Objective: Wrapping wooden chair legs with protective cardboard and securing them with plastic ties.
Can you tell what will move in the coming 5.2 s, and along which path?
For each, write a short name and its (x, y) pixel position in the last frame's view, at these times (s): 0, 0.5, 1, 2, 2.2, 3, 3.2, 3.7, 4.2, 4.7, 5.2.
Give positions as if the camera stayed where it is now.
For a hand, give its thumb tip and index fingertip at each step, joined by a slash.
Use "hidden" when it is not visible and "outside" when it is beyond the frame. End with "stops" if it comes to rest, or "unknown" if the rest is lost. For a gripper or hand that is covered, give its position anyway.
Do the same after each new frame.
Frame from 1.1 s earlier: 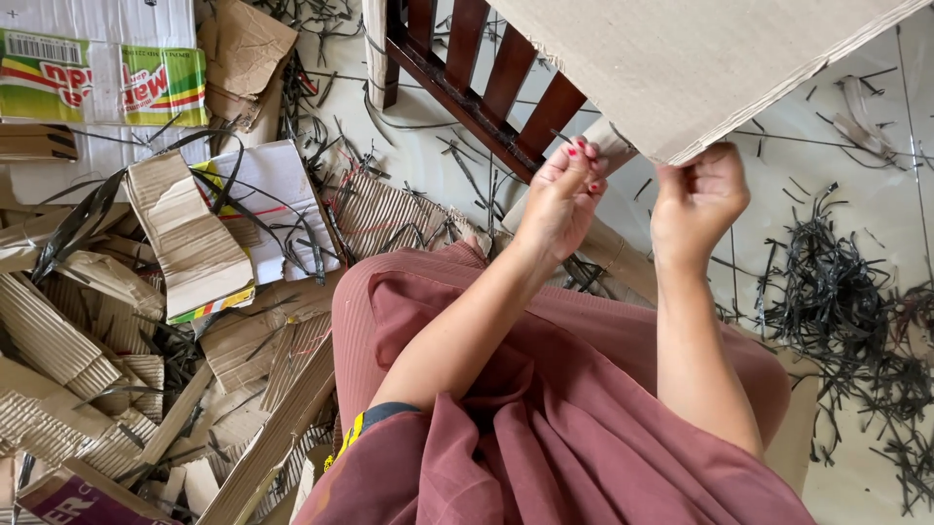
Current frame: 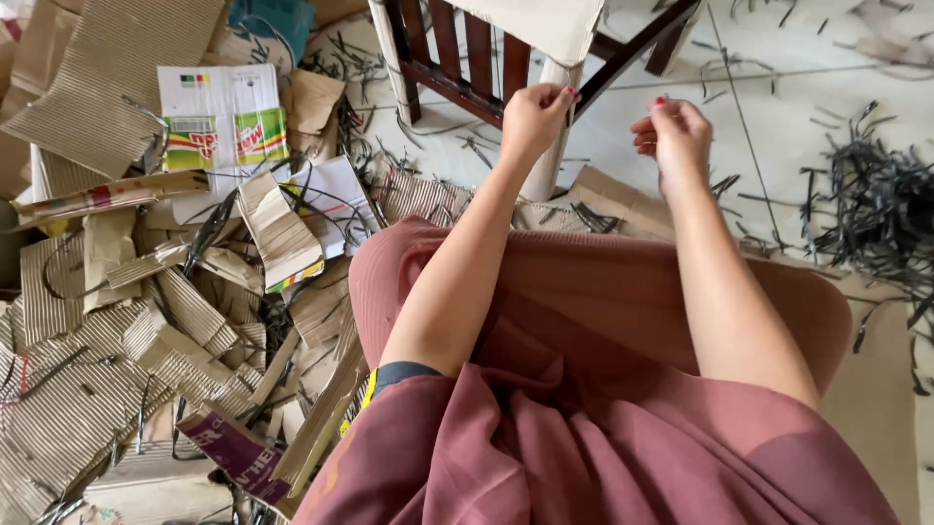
black-handled scissors: hidden (595, 209) (595, 209) (592, 250) (586, 219) (653, 195) (657, 188) (614, 139) (641, 180) (598, 108) (602, 192)
left hand: (572, 91)/(579, 100) (559, 95)/(567, 96) (554, 105)/(544, 97) (605, 237)/(578, 246) (607, 234)/(580, 245) (569, 66)/(586, 76) (568, 72)/(576, 77) (561, 92)/(563, 113) (551, 95)/(549, 111) (548, 101)/(535, 115) (544, 113)/(549, 120)
right hand: (655, 111)/(652, 113) (618, 189)/(607, 206) (608, 187)/(609, 175) (604, 266)/(612, 253) (609, 242)/(623, 226) (676, 188)/(658, 214) (682, 194)/(663, 203) (639, 155)/(622, 184) (665, 211)/(641, 209) (641, 155)/(624, 163) (616, 215)/(616, 219)

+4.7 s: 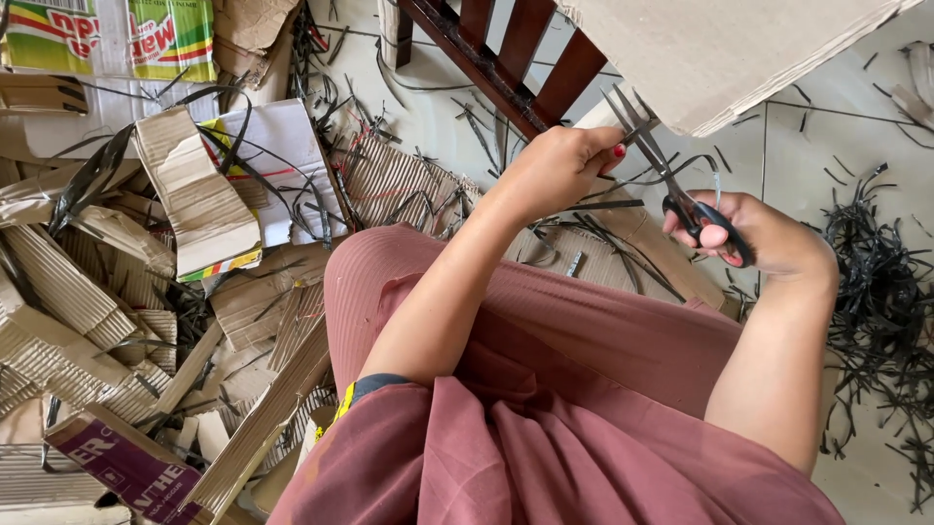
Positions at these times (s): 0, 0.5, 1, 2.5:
black-handled scissors: (670, 181) (623, 245) (572, 257) (572, 257)
thin black plastic tie: (635, 133) (614, 144) (613, 173) hidden
left hand: (610, 153)/(590, 170) (598, 164)/(599, 169) (591, 189)/(602, 182) (593, 165)/(582, 127)
right hand: (691, 237)/(666, 235) (626, 265)/(624, 267) (655, 202)/(631, 184) (736, 137)/(730, 154)

